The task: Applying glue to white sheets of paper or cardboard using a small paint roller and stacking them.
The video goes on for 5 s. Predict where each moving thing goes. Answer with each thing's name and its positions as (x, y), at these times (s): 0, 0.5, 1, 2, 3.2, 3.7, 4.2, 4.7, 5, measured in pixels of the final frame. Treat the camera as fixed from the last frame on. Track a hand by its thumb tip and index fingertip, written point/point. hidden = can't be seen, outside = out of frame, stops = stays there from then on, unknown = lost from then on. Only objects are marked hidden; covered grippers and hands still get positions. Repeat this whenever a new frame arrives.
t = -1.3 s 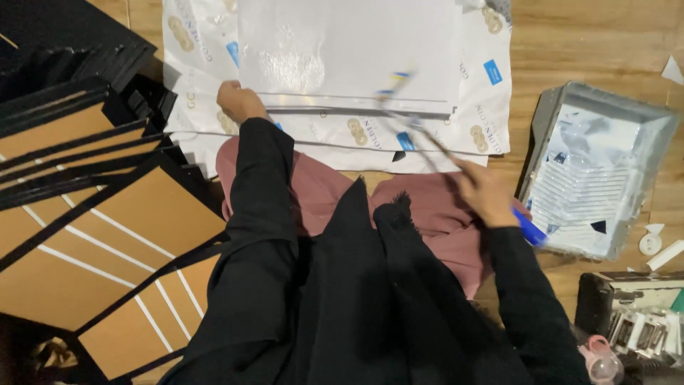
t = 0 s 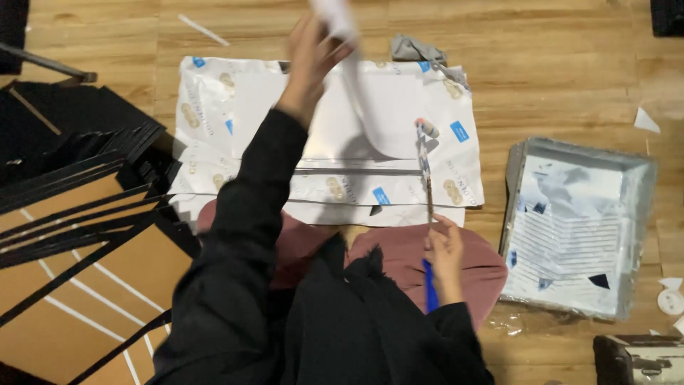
small paint roller with blue handle: (429, 203) (417, 197) (483, 195) (388, 177) (441, 178) (399, 161) (568, 247) (538, 251) (545, 209)
stack of white sheets: (326, 123) (326, 123) (326, 123) (326, 123) (326, 123) (326, 123) (326, 123) (312, 127) (314, 129)
gray glue tray: (575, 227) (575, 227) (575, 227) (575, 227) (575, 227) (575, 227) (575, 227) (569, 227) (567, 176)
right hand: (431, 233)/(433, 221) (426, 221)/(426, 212) (483, 233)/(498, 218) (404, 197)/(388, 183) (449, 198)/(445, 187) (409, 188)/(409, 167) (563, 280)/(567, 264) (580, 299)/(566, 304) (588, 236)/(577, 243)

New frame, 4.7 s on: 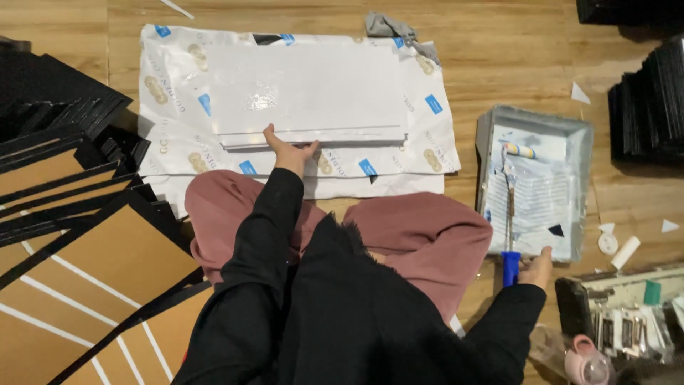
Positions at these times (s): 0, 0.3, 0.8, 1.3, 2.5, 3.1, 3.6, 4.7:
small paint roller with blue handle: (510, 209) (514, 169) (489, 88) stops
stack of white sheets: (308, 92) (310, 93) (320, 72) (315, 78) (315, 83) (311, 70) (292, 38) hidden
white wrapping paper with gold and blue logos: (326, 160) (326, 160) (326, 160) (303, 151) (309, 143) (310, 123) (290, 60) (334, 114)
gray glue tray: (534, 184) (532, 137) (507, 61) (507, 61) (507, 61) (507, 61) (507, 61) hidden
left hand: (269, 126)/(284, 146) (269, 125)/(282, 147) (270, 107)/(287, 129) (310, 169)/(302, 169) (278, 148)/(272, 162) (272, 122)/(269, 125) (233, 49)/(235, 47) (344, 201)/(342, 196)
right hand: (549, 244)/(536, 251) (554, 186)/(543, 195) (487, 119)/(499, 118) (440, 168)/(465, 172) (432, 167)/(439, 172) (399, 129)/(400, 135) (374, 85)/(373, 81) (378, 192)/(381, 192)

